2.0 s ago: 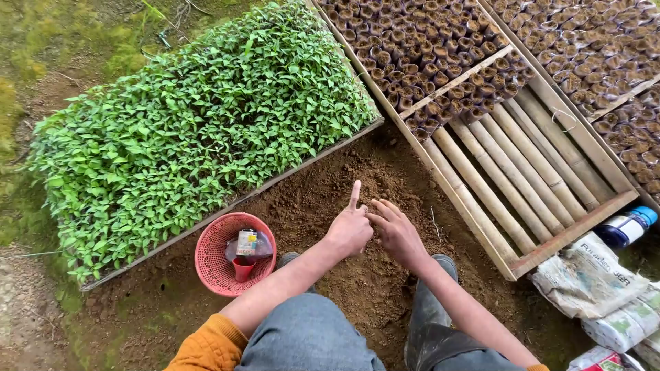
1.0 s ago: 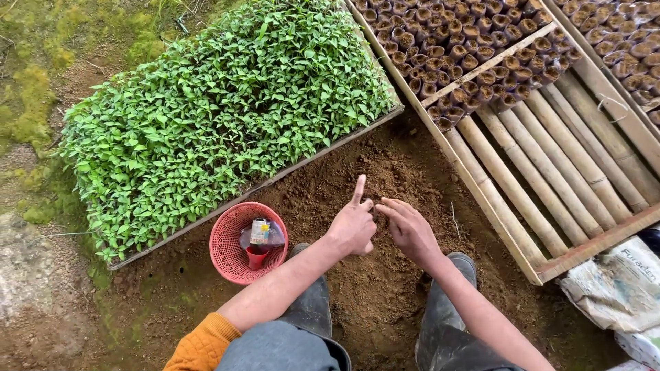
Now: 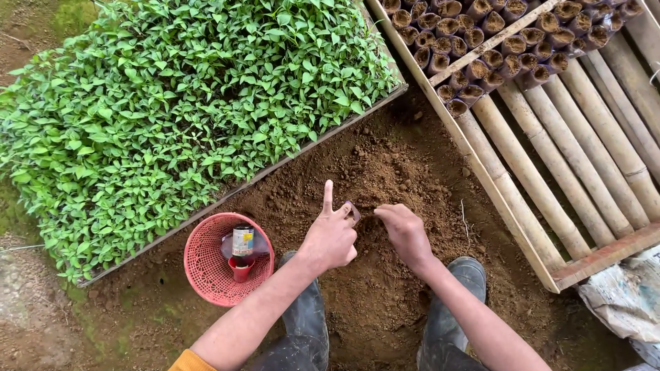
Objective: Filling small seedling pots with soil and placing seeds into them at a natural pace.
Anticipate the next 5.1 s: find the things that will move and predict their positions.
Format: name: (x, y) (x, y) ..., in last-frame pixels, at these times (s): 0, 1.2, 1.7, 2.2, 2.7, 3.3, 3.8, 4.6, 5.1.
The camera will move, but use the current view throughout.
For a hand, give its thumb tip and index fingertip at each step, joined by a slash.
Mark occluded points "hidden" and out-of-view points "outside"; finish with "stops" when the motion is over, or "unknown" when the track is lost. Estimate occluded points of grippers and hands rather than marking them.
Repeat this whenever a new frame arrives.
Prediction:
small dark plastic seedling pot: (352, 213) (363, 210) (366, 208) (377, 225) (393, 227) (381, 224) (378, 224) (367, 224) (340, 212)
left hand: (347, 248)/(342, 239) (361, 254)/(354, 239) (365, 255)/(357, 240) (376, 261)/(370, 246) (377, 222)/(395, 212) (374, 199)/(400, 201) (366, 201)/(386, 212) (355, 198)/(378, 222) (326, 185)/(350, 204)
right hand: (380, 218)/(373, 213) (378, 230)/(364, 220) (375, 231)/(363, 219) (363, 226)/(360, 211) (376, 220)/(376, 214) (363, 219)/(370, 205) (364, 231)/(371, 207) (368, 248)/(369, 233) (386, 228)/(371, 216)

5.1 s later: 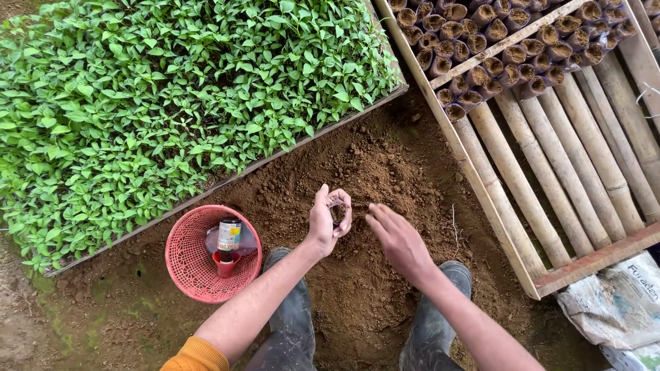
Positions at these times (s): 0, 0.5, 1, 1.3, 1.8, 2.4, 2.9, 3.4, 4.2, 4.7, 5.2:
small dark plastic seedling pot: (337, 213) (345, 217) (348, 219) (344, 217) (348, 220) (364, 224) (345, 217) (345, 217) (353, 222) (363, 224) (362, 224)
left hand: (324, 185)/(347, 205) (337, 191)/(357, 208) (338, 194)/(359, 210) (332, 191)/(354, 206) (336, 194)/(358, 211) (356, 196)/(378, 215) (334, 192)/(356, 207) (334, 192)/(355, 207) (341, 197)/(362, 213) (352, 195)/(375, 215) (353, 196)/(379, 222)
right hand: (382, 231)/(367, 218) (392, 212)/(387, 204) (404, 210)/(393, 200) (392, 225)/(386, 210) (386, 222)/(384, 215) (382, 233)/(376, 224) (407, 215)/(400, 216) (392, 216)/(396, 235) (389, 216)/(384, 211) (385, 231)/(367, 223) (384, 237)/(365, 230)

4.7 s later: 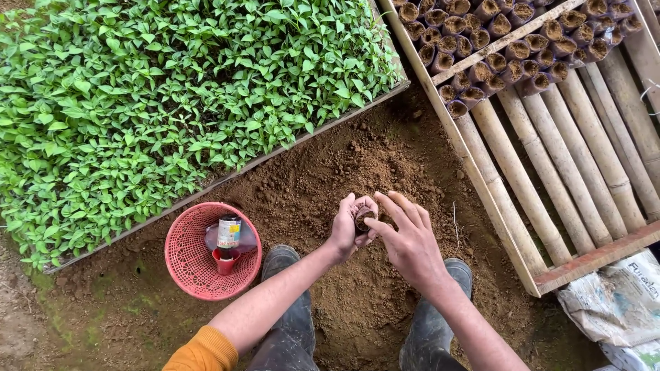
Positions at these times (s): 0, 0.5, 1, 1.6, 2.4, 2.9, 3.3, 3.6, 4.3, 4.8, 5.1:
small dark plastic seedling pot: (364, 221) (363, 221) (343, 206) (360, 219) (367, 224) (367, 222) (340, 207) (352, 214) (362, 221) (328, 192) (331, 195)
left hand: (352, 192)/(376, 212) (354, 193)/(379, 219) (333, 178)/(356, 198) (352, 190)/(376, 212) (361, 194)/(384, 218) (359, 193)/(382, 217) (328, 180)/(349, 196) (340, 188)/(362, 206) (350, 193)/(371, 213) (315, 166)/(336, 180) (317, 170)/(340, 184)
right hand: (386, 228)/(368, 220) (385, 234)/(366, 227) (385, 225)/(367, 215) (382, 229)/(375, 224) (385, 229)/(374, 224) (384, 226)/(383, 209) (385, 223)/(371, 216) (390, 215)/(384, 208) (356, 246)/(358, 220) (355, 278)/(338, 255) (358, 260)/(344, 238)

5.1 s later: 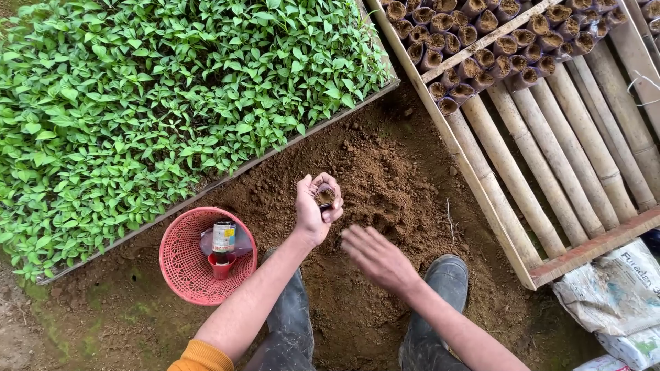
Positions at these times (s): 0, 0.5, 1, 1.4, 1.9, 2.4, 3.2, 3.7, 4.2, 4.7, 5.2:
small dark plastic seedling pot: (325, 197) (324, 199) (337, 211) (352, 221) (359, 223) (365, 226) (366, 230) (368, 225) (367, 225) (334, 206) (353, 218)
left hand: (311, 173)/(333, 186) (311, 175)/(333, 189) (327, 185)/(348, 202) (344, 194)/(364, 214) (353, 191)/(376, 219) (362, 196)/(381, 225) (362, 199)/(378, 227) (361, 198)/(379, 224) (363, 196)/(378, 223) (334, 180)/(347, 197) (349, 192)/(363, 211)
right hand: (354, 261)/(340, 239) (345, 257)/(340, 235) (365, 216)/(360, 213) (366, 221)/(363, 216) (367, 242)/(362, 226) (362, 243)/(369, 234) (362, 249)/(375, 243) (377, 238)/(378, 235) (372, 239)/(373, 236) (382, 237)/(364, 224) (386, 223)/(379, 216)

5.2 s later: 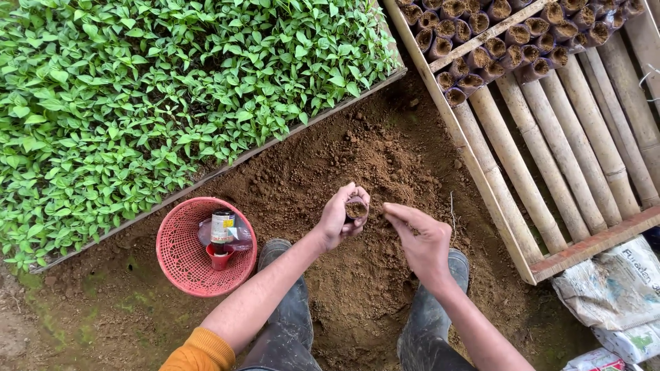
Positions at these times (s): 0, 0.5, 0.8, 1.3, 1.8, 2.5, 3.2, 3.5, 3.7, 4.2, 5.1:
small dark plastic seedling pot: (356, 210) (364, 213) (362, 215) (364, 218) (380, 221) (493, 277) (456, 299) (452, 285) (447, 283) (423, 260) (424, 258)
left hand: (353, 184)/(366, 204) (362, 185)/(378, 205) (362, 186)/(375, 210) (362, 188)/(376, 212) (382, 190)/(396, 219) (481, 240)/(524, 277) (429, 266)/(477, 290) (426, 251)/(479, 263) (425, 232)/(471, 278) (400, 210)/(451, 251) (398, 209)/(449, 252)
right hand: (391, 217)/(384, 209) (392, 216)/(382, 208) (389, 219)/(386, 205) (364, 251)/(359, 222) (391, 282)/(383, 238) outside (457, 369)/(465, 334) (469, 368)/(464, 321) (468, 361)/(463, 324) (450, 368)/(436, 304) (445, 357)/(433, 297)

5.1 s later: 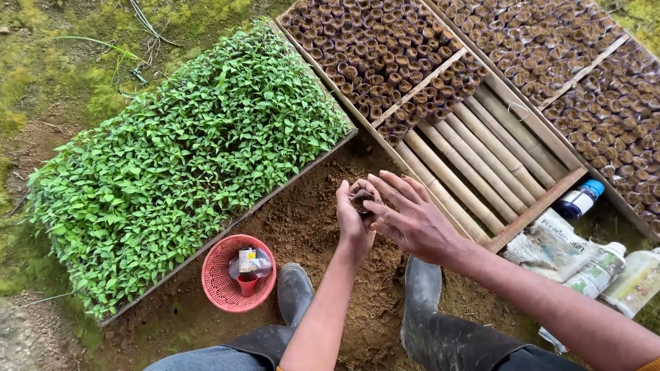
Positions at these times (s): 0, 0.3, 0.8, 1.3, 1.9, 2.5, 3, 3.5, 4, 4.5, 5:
small dark plastic seedling pot: (362, 201) (359, 200) (356, 197) (334, 158) (341, 168) (360, 167) (382, 169) (428, 121) stops
left hand: (345, 181)/(371, 195) (342, 181)/(368, 194) (333, 176)/(363, 185) (317, 146)/(336, 153) (316, 153)/(355, 156) (323, 152)/(377, 148) (333, 165)/(364, 172) (378, 249)/(357, 217) (386, 245)/(362, 209) stops
right hand: (371, 229)/(359, 204) (368, 227)/(354, 202) (364, 216)/(354, 184) (334, 166)/(334, 147) (346, 181)/(334, 159) (350, 184)/(347, 172) (377, 176)/(377, 167) (429, 124)/(434, 116) (425, 119)/(432, 110) (426, 122)/(432, 114) (425, 124)/(429, 115)

